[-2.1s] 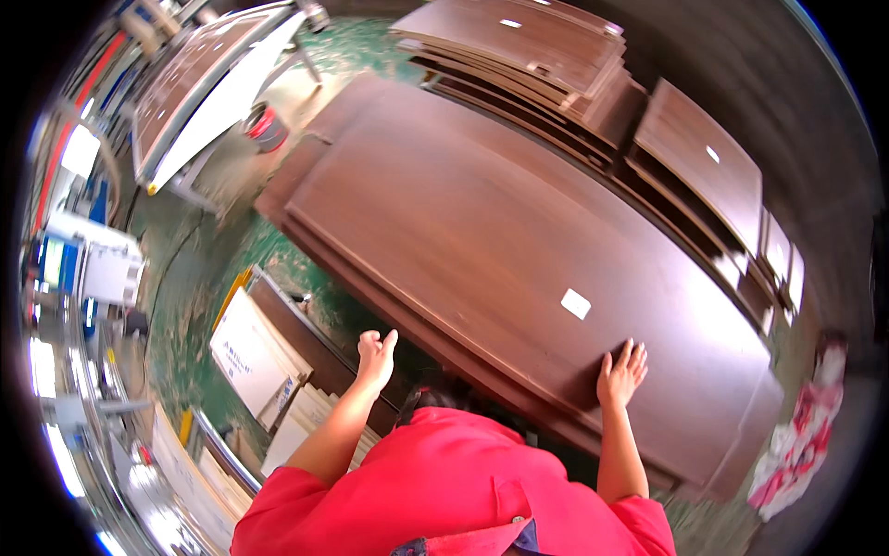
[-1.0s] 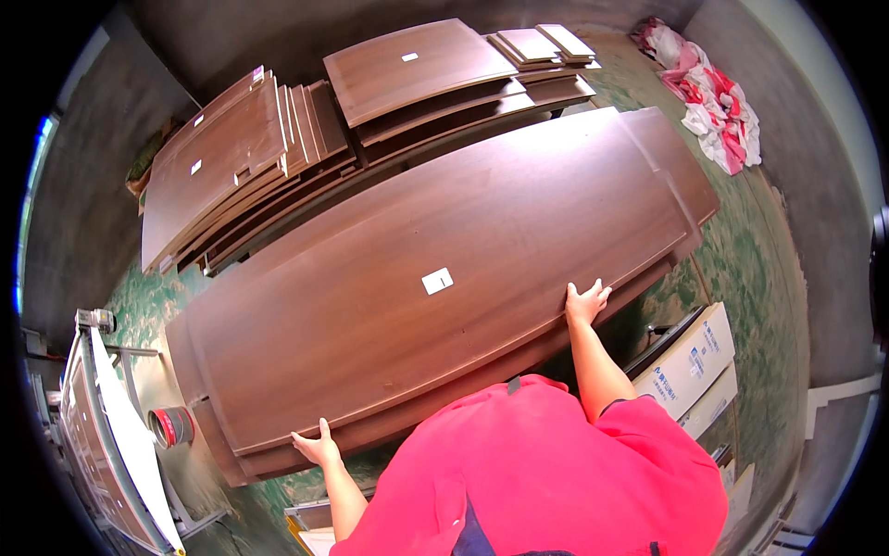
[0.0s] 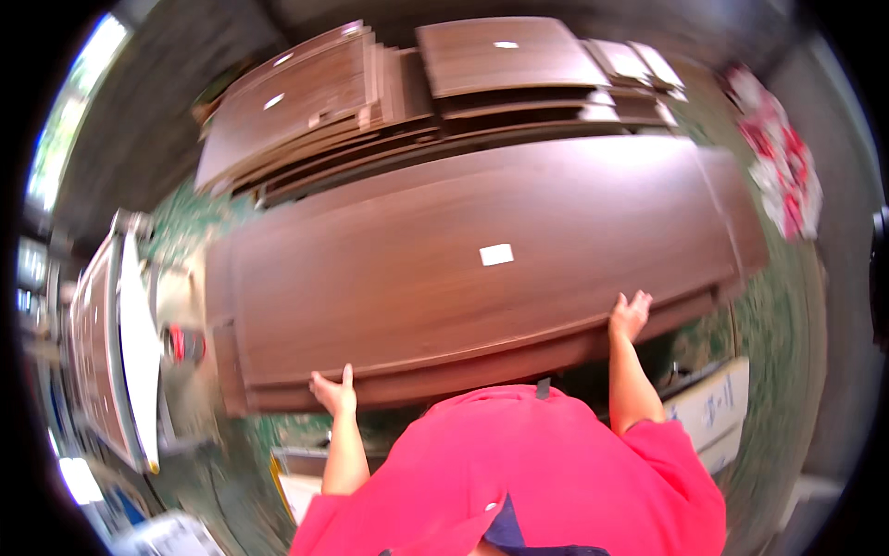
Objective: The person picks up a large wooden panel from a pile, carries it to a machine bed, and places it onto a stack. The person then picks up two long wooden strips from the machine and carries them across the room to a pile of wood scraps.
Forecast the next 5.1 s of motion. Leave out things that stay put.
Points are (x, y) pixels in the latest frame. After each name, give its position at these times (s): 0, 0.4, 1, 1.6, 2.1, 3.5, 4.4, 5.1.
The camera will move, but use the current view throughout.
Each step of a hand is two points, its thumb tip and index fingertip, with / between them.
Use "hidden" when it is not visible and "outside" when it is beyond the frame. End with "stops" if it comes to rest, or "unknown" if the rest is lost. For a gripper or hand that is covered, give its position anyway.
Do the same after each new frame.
long brown wooden panel: (486, 250) (461, 253) (408, 211) (408, 211) (408, 211) (408, 211) (408, 211) hidden
left hand: (349, 368)/(313, 372) (354, 364)/(316, 371) (359, 350)/(318, 358) (431, 438)/(429, 438) (398, 453)/(403, 454) (234, 491)/(242, 491) (165, 432)/(171, 431) (131, 443)/(134, 444)
right hand: (622, 296)/(642, 292) (630, 290)/(650, 289) (630, 293)/(644, 284) (499, 289)/(500, 262) (417, 368)/(404, 344) (190, 391)/(181, 378) (150, 357)/(148, 349) (110, 287)/(109, 279)

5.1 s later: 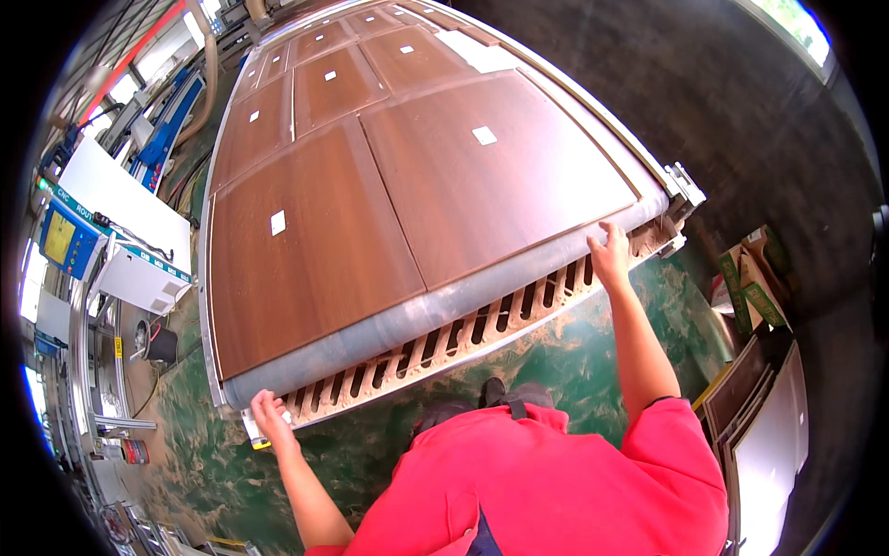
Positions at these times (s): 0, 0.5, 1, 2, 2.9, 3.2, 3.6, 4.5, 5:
square brown wooden panel: (486, 167) (486, 167) (480, 152) (471, 152) (478, 155) (482, 157) (489, 159) (498, 157) (489, 134)
left hand: (264, 394)/(266, 391) (230, 343)/(225, 347) (222, 346)/(213, 355) (232, 334)/(218, 346) (221, 327)/(211, 349) (221, 329)/(212, 352) (226, 338)/(216, 361) (210, 357)/(208, 380) (238, 407)/(238, 431)
right hand: (591, 238)/(603, 224) (627, 200)/(639, 197) (629, 187)/(641, 178) (621, 179)/(629, 173) (622, 175)/(631, 170) (624, 174)/(632, 171) (625, 166)/(637, 169) (638, 174)/(649, 174) (590, 210)/(603, 189)

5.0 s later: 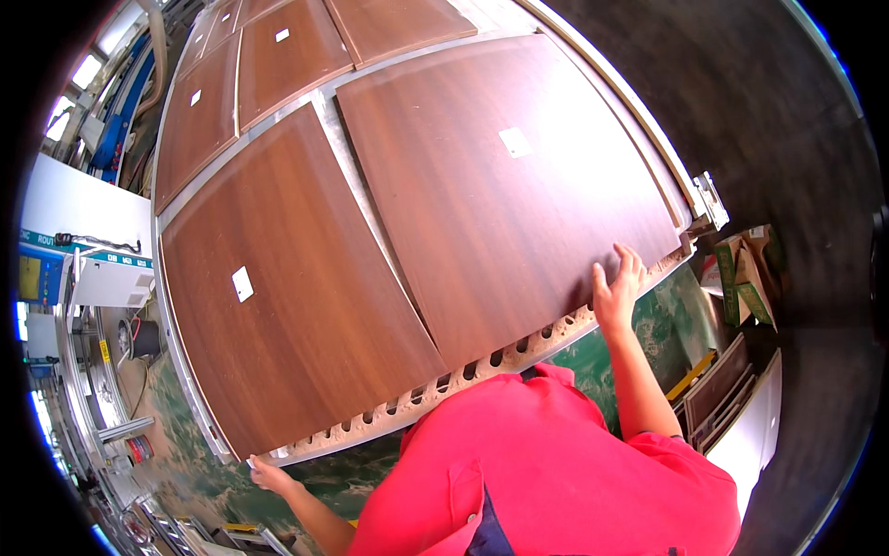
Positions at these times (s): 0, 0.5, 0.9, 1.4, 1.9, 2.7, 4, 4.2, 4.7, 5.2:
square brown wooden panel: (278, 285) (283, 292) (278, 293) (242, 328) (236, 327) (267, 296) (450, 253) (493, 230) (504, 179) (517, 177)
left hand: (250, 453)/(253, 465) (270, 443)/(290, 428) (262, 444)/(281, 430) (233, 468)/(251, 438) (177, 446)/(201, 425) (192, 392)/(210, 398) (244, 337)/(273, 329) (278, 331)/(303, 328) (363, 294)/(357, 315) (393, 280)/(367, 295)
right hand: (600, 268)/(619, 245) (502, 320)/(506, 290) (454, 334)/(452, 316) (414, 332)/(406, 318) (416, 330)/(407, 317) (414, 310)/(420, 312) (626, 301)/(613, 299) (650, 278)/(638, 281) (666, 212)/(673, 208) (653, 211)/(661, 196)

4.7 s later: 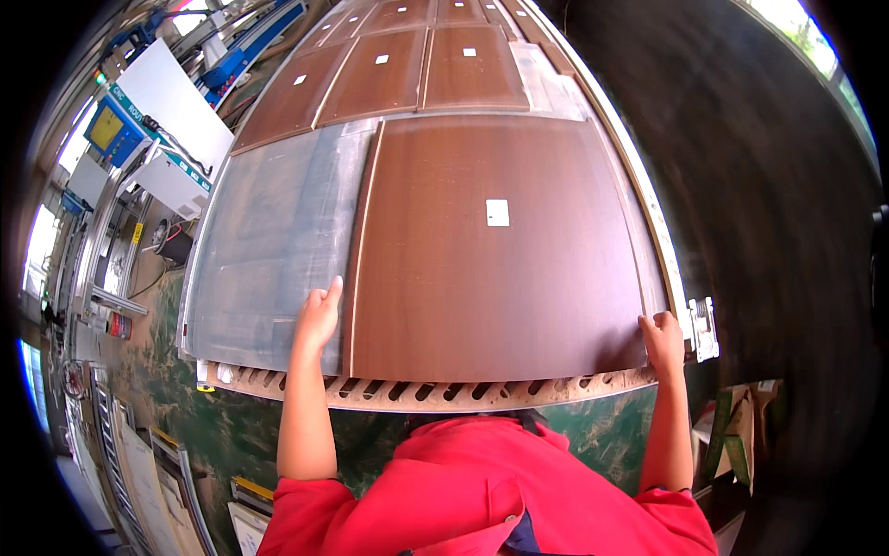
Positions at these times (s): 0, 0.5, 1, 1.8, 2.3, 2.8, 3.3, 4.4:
square brown wooden panel: (497, 243) (501, 242) (504, 242) (506, 262) (513, 275) (481, 289) (480, 308) (501, 387)
square brown wooden panel: (493, 247) (493, 247) (493, 247) (493, 247) (498, 265) (481, 280) (491, 293) hidden
left hand: (338, 281)/(332, 300) (368, 286)/(349, 292) (372, 285)/(357, 291) (336, 347)/(342, 341) (344, 349)/(350, 346) (326, 366)/(334, 368) (339, 375)/(344, 378) (432, 208)/(416, 188)
right hand: (643, 320)/(656, 321) (633, 318)/(649, 306) (632, 318)/(648, 305) (636, 362)/(646, 357) (568, 346)/(563, 350) (541, 393)/(542, 391) (450, 404)/(451, 396) (492, 491)/(491, 478)

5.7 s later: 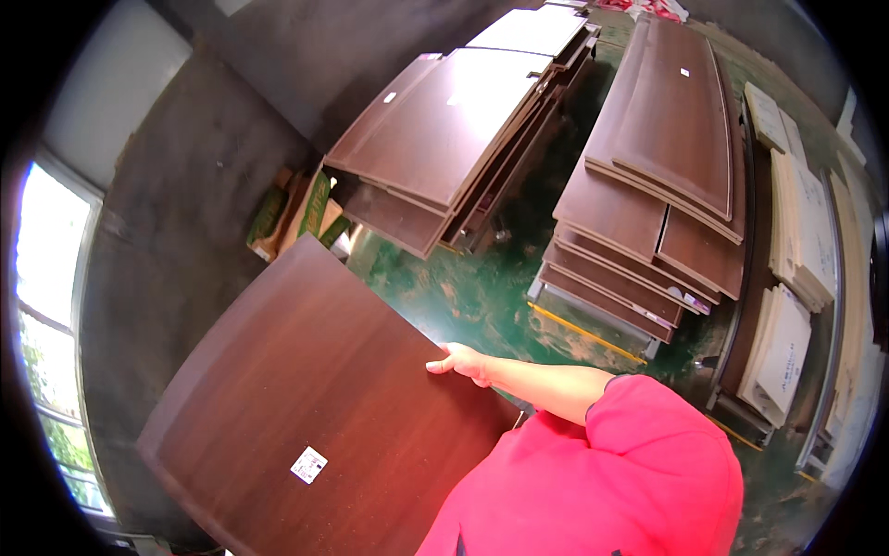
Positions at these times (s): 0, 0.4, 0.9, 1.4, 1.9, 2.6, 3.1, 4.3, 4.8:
square brown wooden panel: (320, 424) (307, 284) (321, 191) (339, 166) (351, 145) (365, 126) (394, 84) (436, 49) (459, 39)
left hand: (235, 546)/(244, 546) (189, 409)/(202, 416) (195, 285)/(202, 303) (208, 246)/(217, 268) (225, 231)/(235, 250) (239, 179)/(244, 209) (265, 118)/(266, 147) (329, 38)/(315, 69) (357, 55)/(352, 79)
right hand: (426, 367)/(435, 352) (424, 249)/(424, 246) (427, 173)/(427, 174) (438, 154)/(438, 158) (447, 125)/(446, 129) (449, 110)/(454, 125) (477, 83)/(476, 92) (508, 62)/(504, 71) (530, 41)/(526, 48)

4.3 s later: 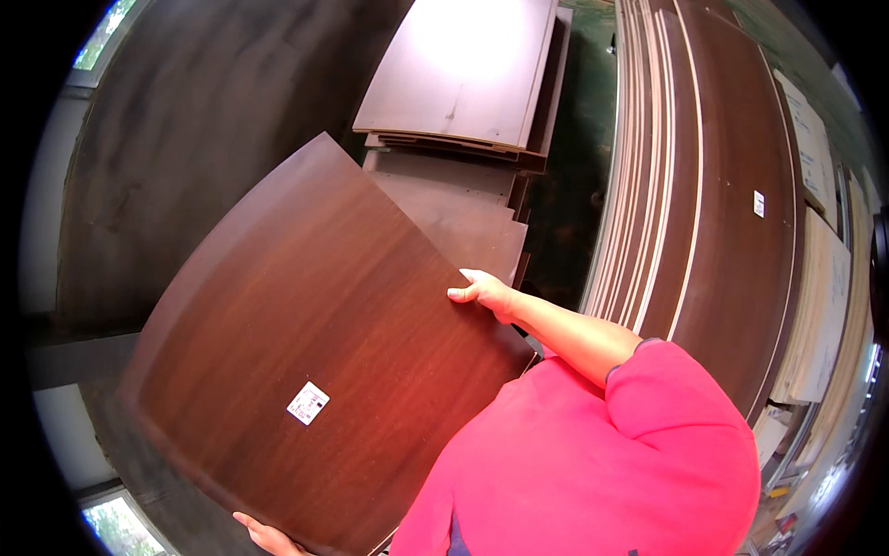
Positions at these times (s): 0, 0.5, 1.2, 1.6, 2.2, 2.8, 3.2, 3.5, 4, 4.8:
square brown wooden panel: (320, 354) (342, 289) (340, 250) (356, 179) (437, 70) (451, 66) (454, 64) (472, 90) (452, 81) (448, 93)
left hand: (235, 512)/(247, 502) (247, 443)/(261, 432) (265, 489)/(282, 478) (266, 443)/(289, 433) (327, 191)/(351, 221) (385, 170)/(415, 193) (411, 160)/(445, 181) (428, 173)/(427, 209) (441, 165)/(450, 188) (447, 170)/(448, 194)
right hand: (448, 289)/(443, 278) (483, 229)/(476, 220) (466, 153)/(461, 157) (496, 85)/(486, 91) (523, 18)/(522, 28) (521, 3)/(524, 12) outside (516, 2)/outside (530, 12)/(538, 8) (528, 7)/(527, 3)

